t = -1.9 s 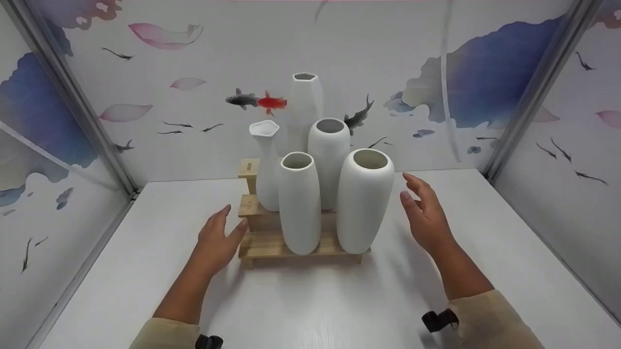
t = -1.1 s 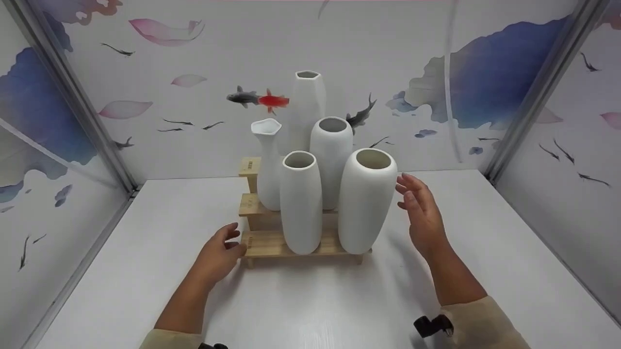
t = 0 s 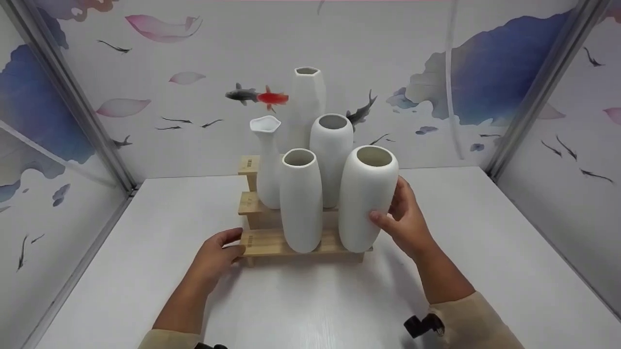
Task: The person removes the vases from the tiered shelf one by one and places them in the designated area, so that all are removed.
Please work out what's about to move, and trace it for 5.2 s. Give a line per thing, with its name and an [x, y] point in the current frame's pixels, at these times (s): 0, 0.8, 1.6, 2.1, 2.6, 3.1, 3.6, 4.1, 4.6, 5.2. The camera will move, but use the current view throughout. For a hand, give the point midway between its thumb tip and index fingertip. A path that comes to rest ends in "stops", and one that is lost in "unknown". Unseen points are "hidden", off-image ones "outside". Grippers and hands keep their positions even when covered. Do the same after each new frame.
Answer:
large wide white vase: [368, 199] [367, 199] [380, 196] [394, 193] [401, 190] [394, 183] [391, 179] stops
right hand: [381, 194] [376, 196] [390, 192] [404, 187] [409, 182] [402, 178] [400, 174] stops

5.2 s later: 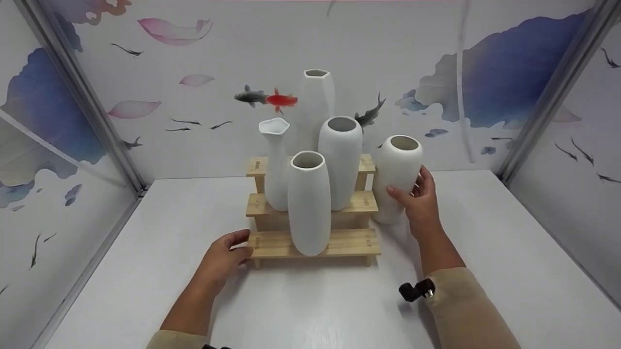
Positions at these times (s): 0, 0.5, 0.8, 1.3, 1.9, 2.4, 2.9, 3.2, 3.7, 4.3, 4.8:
right hand: [406, 176] [411, 172] [417, 167] [412, 161] [370, 179] [346, 194] [336, 202] [328, 208] [322, 213] stops

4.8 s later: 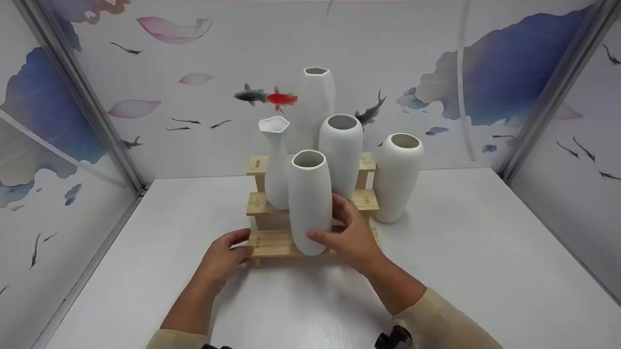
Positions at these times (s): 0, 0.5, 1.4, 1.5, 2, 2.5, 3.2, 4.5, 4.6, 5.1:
slim tapered white vase: [310, 202] [313, 203] [347, 198] [354, 197] [380, 194] [409, 190] [431, 189] [436, 181] stops
right hand: [321, 215] [323, 216] [356, 212] [362, 210] [387, 206] [415, 198] [440, 196] [441, 189] stops

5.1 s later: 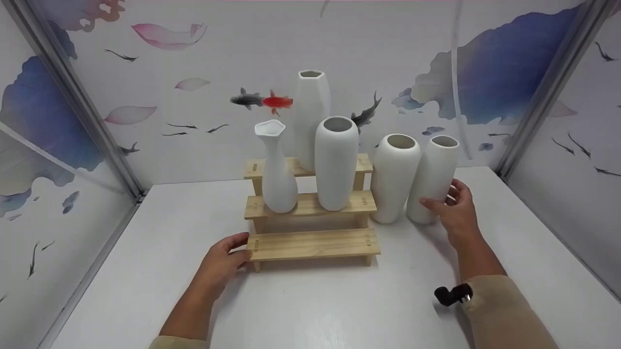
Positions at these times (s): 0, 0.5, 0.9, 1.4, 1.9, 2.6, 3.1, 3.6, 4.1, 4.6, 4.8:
short rounded white vase: [336, 164] [336, 164] [336, 164] [336, 164] [336, 164] [336, 164] [333, 163] [337, 168] [355, 174] [385, 179] [396, 182]
right hand: [439, 188] [452, 173] [443, 169] [401, 179] [373, 185] [349, 174] [341, 173] [346, 175] [363, 184] [389, 189] [399, 191]

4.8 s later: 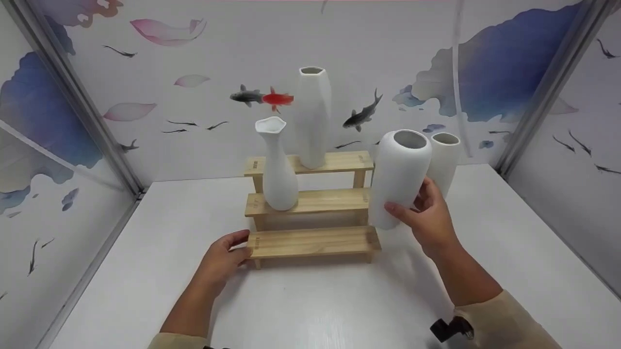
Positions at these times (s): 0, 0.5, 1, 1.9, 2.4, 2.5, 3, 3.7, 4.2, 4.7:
short rounded white vase: [399, 179] [420, 187] [437, 190] [474, 191] [478, 189] [476, 189] [474, 184] stops
right hand: [400, 189] [422, 192] [439, 196] [474, 195] [479, 194] [478, 193] [475, 189] [480, 189] [482, 190] [477, 187]

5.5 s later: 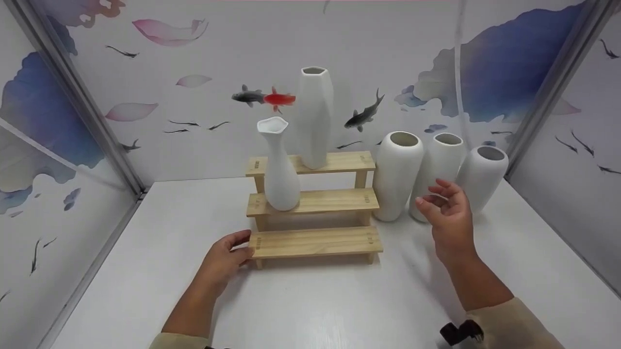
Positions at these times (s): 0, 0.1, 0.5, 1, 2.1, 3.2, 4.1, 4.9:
white vase with narrow neck and flared rim: [278, 166] [278, 166] [278, 166] [278, 166] [278, 166] [279, 166] [289, 180] [319, 197]
right hand: [429, 190] [422, 191] [394, 199] [362, 196] [309, 184] [289, 182] [297, 196] [326, 214]

